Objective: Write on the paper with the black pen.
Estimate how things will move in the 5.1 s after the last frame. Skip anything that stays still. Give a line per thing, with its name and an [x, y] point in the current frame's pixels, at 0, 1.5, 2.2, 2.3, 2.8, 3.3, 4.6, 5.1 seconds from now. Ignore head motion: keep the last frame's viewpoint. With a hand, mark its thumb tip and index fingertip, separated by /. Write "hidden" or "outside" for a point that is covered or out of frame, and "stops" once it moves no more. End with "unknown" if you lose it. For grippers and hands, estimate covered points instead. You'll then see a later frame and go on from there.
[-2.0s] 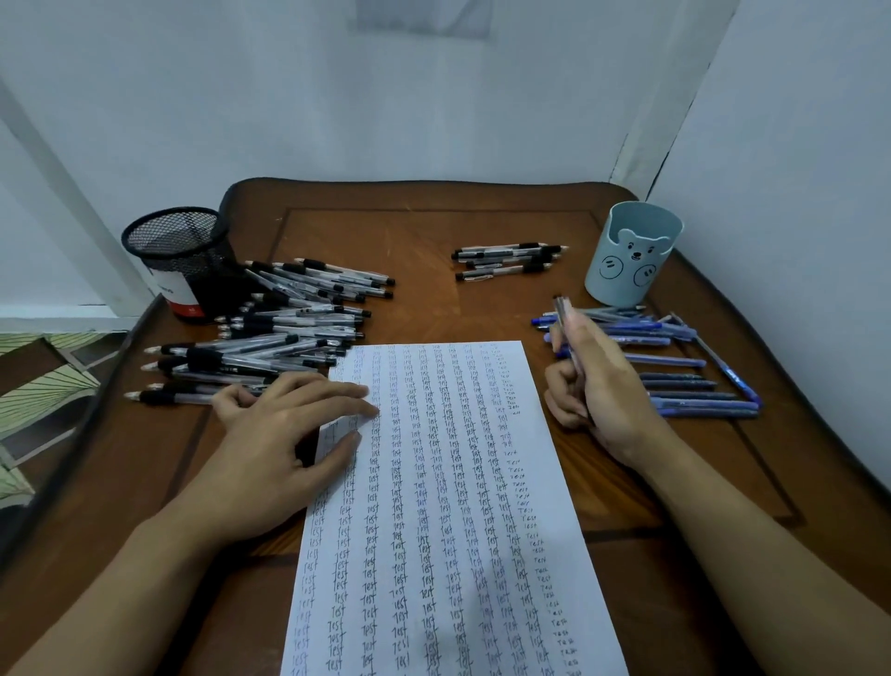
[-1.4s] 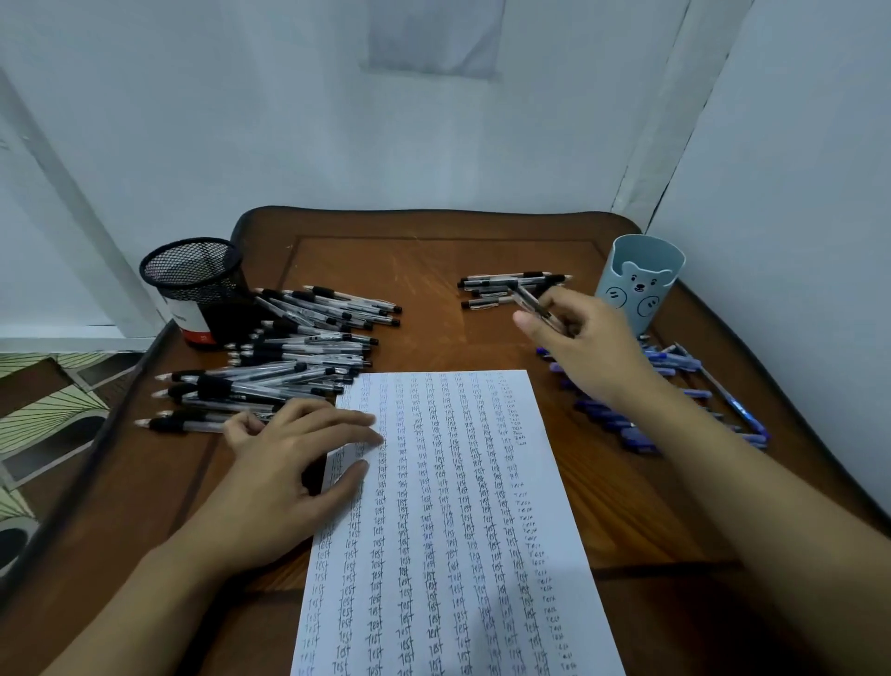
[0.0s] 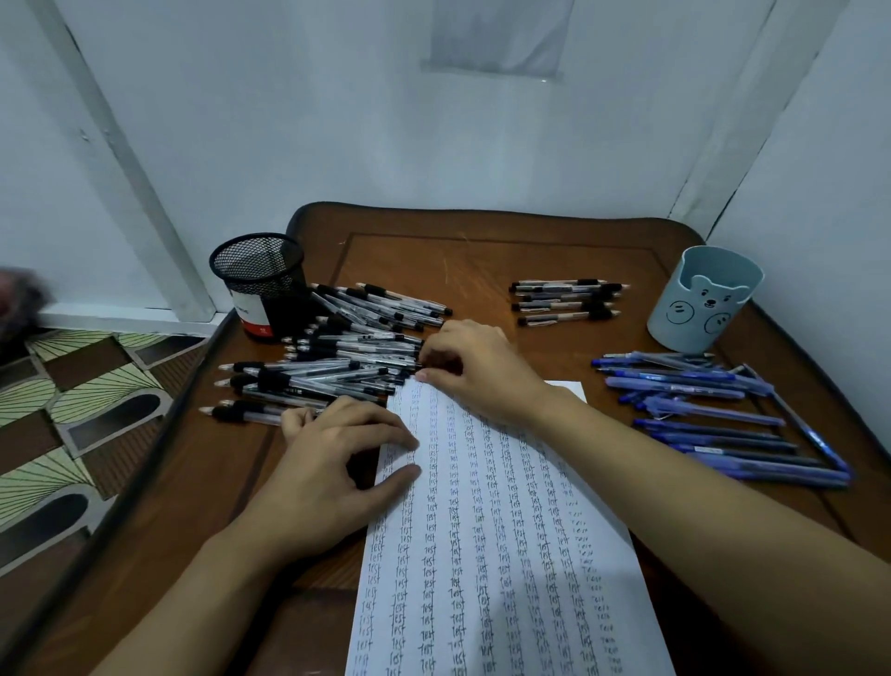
clear pen with black grip: [379, 371] [651, 400] [661, 440] [659, 439] [668, 437] stops
left hand: [419, 468]/[418, 450] [422, 476]/[431, 451] stops
right hand: [412, 375]/[420, 368] [661, 359]/[609, 361] [586, 445]/[587, 449] [581, 460]/[592, 451] [583, 461]/[610, 455] [581, 459]/[606, 456] [583, 461]/[610, 460] [586, 458]/[614, 457]

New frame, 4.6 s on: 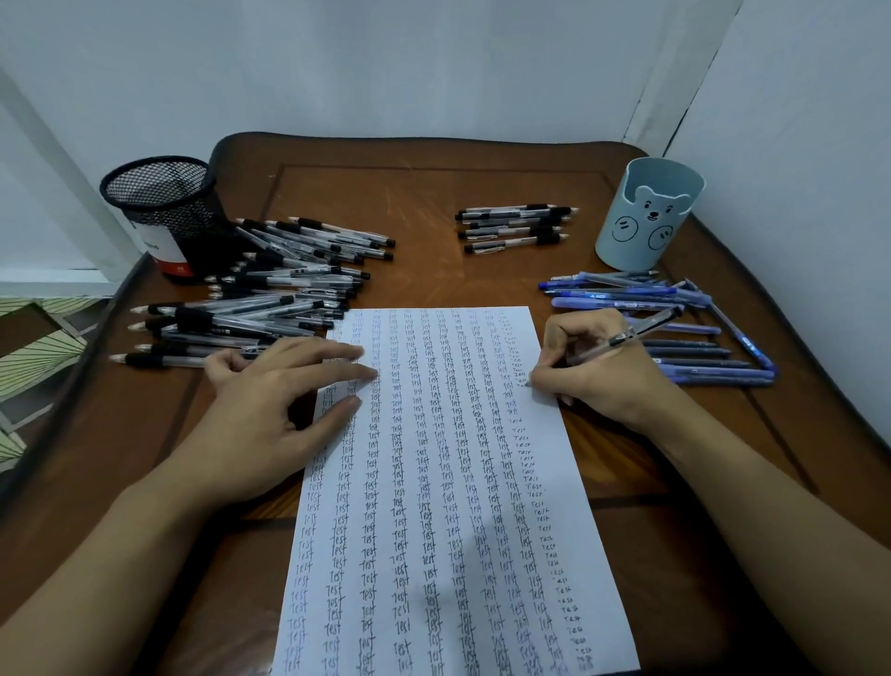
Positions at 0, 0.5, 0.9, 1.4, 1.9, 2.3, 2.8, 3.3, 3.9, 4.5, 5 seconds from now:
clear pen with black grip: [610, 344] [608, 343] [625, 332] [594, 320] [536, 205] [507, 208] hidden hidden hidden hidden hidden
clear pen with black grip: hidden hidden hidden hidden hidden hidden [311, 269] [313, 271] [478, 234] [578, 347] [570, 299]
left hand: [356, 401]/[376, 378] [353, 401]/[374, 377] [356, 398]/[376, 373] [356, 395]/[378, 366] [358, 395]/[377, 370] [356, 395]/[370, 377] [354, 395]/[356, 375] stops
right hand: [527, 380]/[552, 376] [530, 376]/[557, 373] [610, 262]/[584, 330] [600, 277]/[570, 303] [532, 201]/[521, 203] [506, 222]/[491, 198] [363, 281]/[364, 272] [366, 275]/[360, 270] [544, 197]/[537, 193] [609, 276]/[589, 270] [601, 254]/[554, 287]

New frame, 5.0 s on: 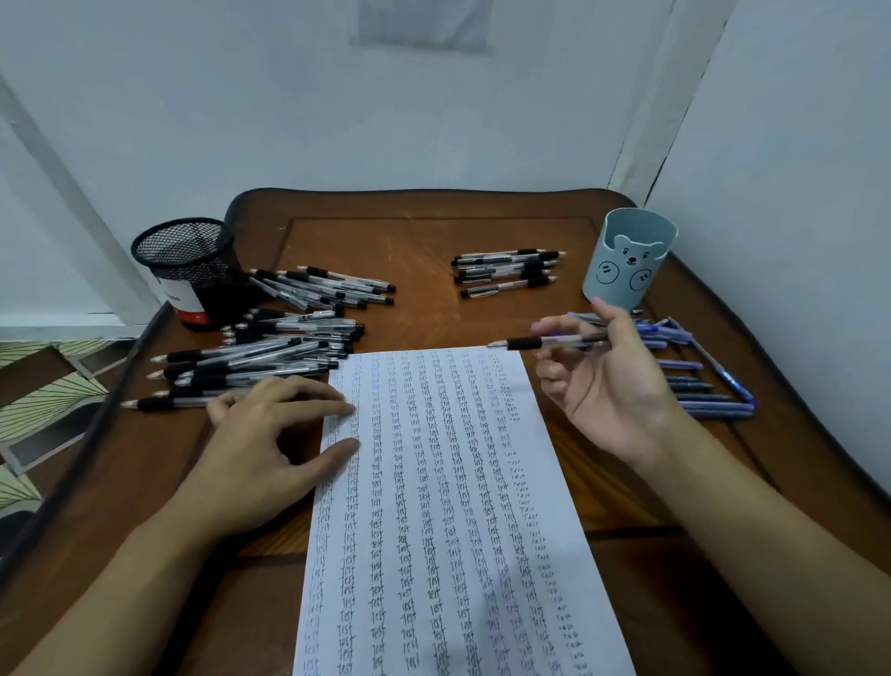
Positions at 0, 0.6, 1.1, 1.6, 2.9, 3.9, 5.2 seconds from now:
clear pen with black grip: [554, 342] [598, 388] [598, 387] [597, 388] [596, 385] [599, 381] [585, 326]
right hand: [583, 299]/[540, 330] [517, 411]/[532, 406] [521, 418]/[534, 414] [522, 416]/[536, 414] [525, 417]/[540, 414] [526, 412]/[547, 411] [574, 284]/[556, 315]

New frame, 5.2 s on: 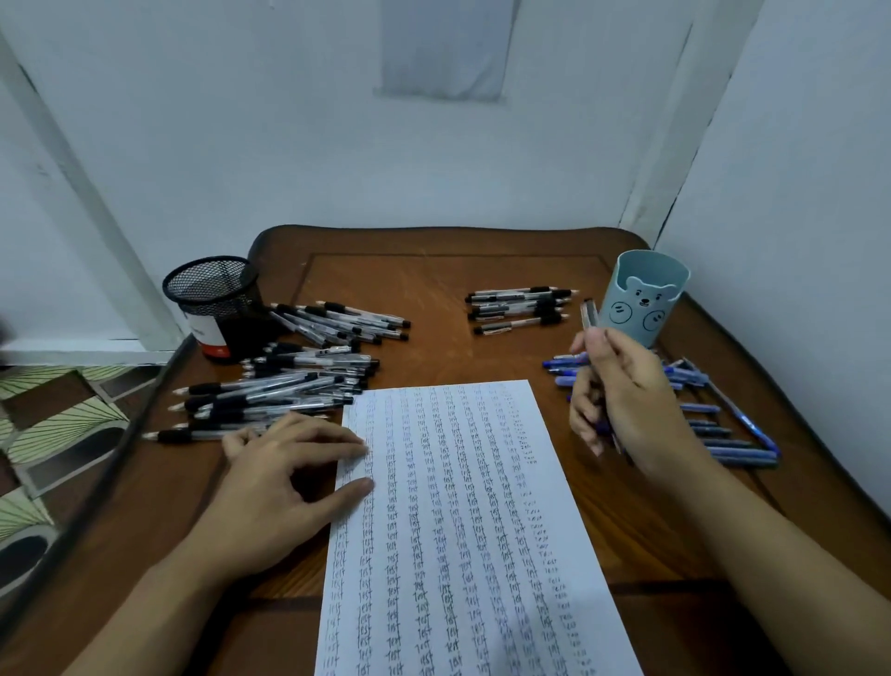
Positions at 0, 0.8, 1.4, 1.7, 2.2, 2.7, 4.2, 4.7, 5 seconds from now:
clear pen with black grip: [599, 369] [503, 304] hidden hidden hidden hidden hidden hidden hidden
clear pen with black grip: hidden hidden [323, 355] [325, 359] [465, 344] [580, 450] [606, 431] stops
left hand: [368, 486]/[372, 456] [373, 479]/[378, 475] [317, 537]/[344, 481] [323, 537]/[347, 480] [322, 543]/[343, 484] [328, 551]/[345, 497] [331, 550]/[349, 478] stops
right hand: [587, 327]/[569, 356] [501, 308]/[492, 295] [382, 356]/[370, 344] [373, 357]/[370, 354] [502, 302]/[489, 301] [600, 374]/[583, 381] [534, 461]/[555, 454] stops

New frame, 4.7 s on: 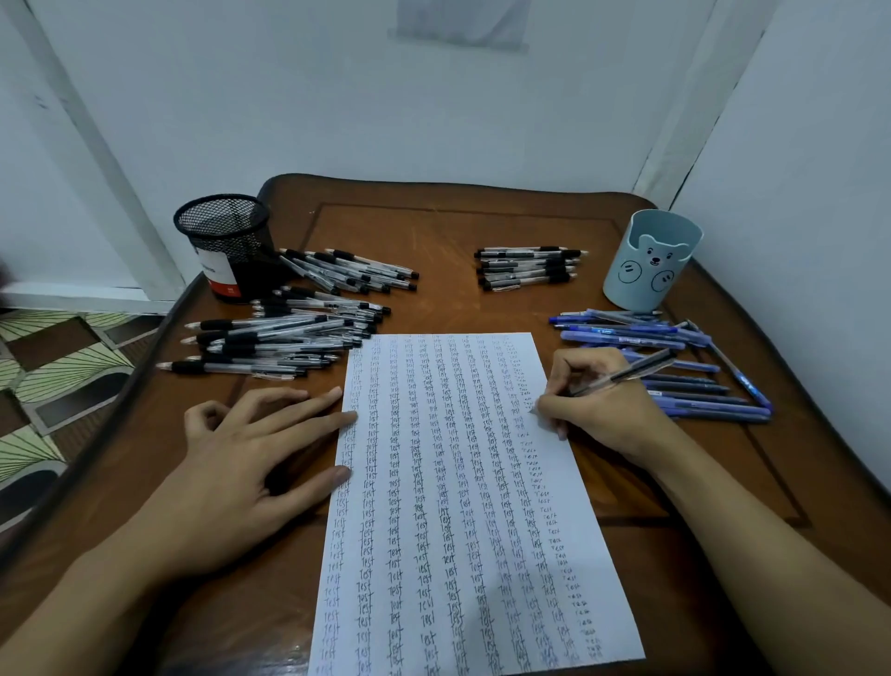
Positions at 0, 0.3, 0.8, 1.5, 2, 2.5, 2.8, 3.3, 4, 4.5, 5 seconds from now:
clear pen with black grip: [610, 379] [611, 375] [608, 376] [612, 374] [610, 355] [530, 214] [526, 236] [519, 253] stops
clear pen with black grip: hidden hidden hidden hidden hidden hidden hidden hidden [375, 284] [567, 344] [583, 391]
right hand: [536, 405]/[563, 402] [538, 404]/[562, 404] [536, 406]/[559, 405] [535, 402]/[566, 400] [600, 295]/[578, 355] [508, 203]/[509, 217] [499, 241]/[516, 241] [425, 264]/[438, 274] [420, 276]/[411, 275] [612, 287]/[595, 296] [597, 316]/[553, 313]

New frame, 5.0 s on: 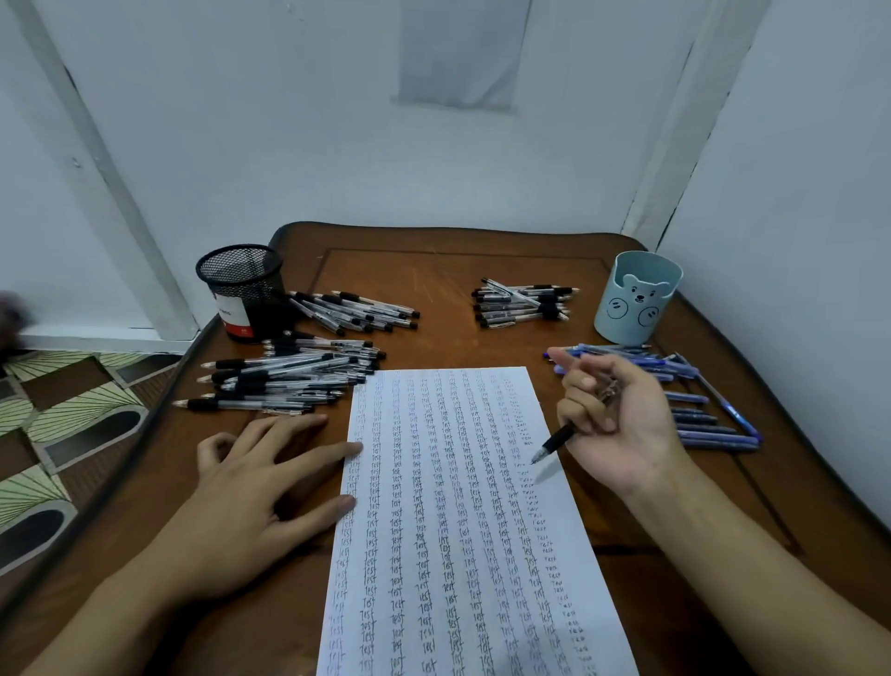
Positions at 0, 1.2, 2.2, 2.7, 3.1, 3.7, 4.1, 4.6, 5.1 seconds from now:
clear pen with black grip: [575, 422] [605, 416] [608, 412] [609, 411] [606, 413] [606, 409] [585, 404] [562, 344] [521, 289]
right hand: [585, 351]/[544, 349] [530, 444]/[540, 439] [535, 446]/[548, 444] [536, 446]/[549, 446] [536, 445]/[553, 445] [537, 443]/[559, 442] [567, 345]/[554, 389] [549, 324]/[547, 351] [523, 294]/[511, 276]

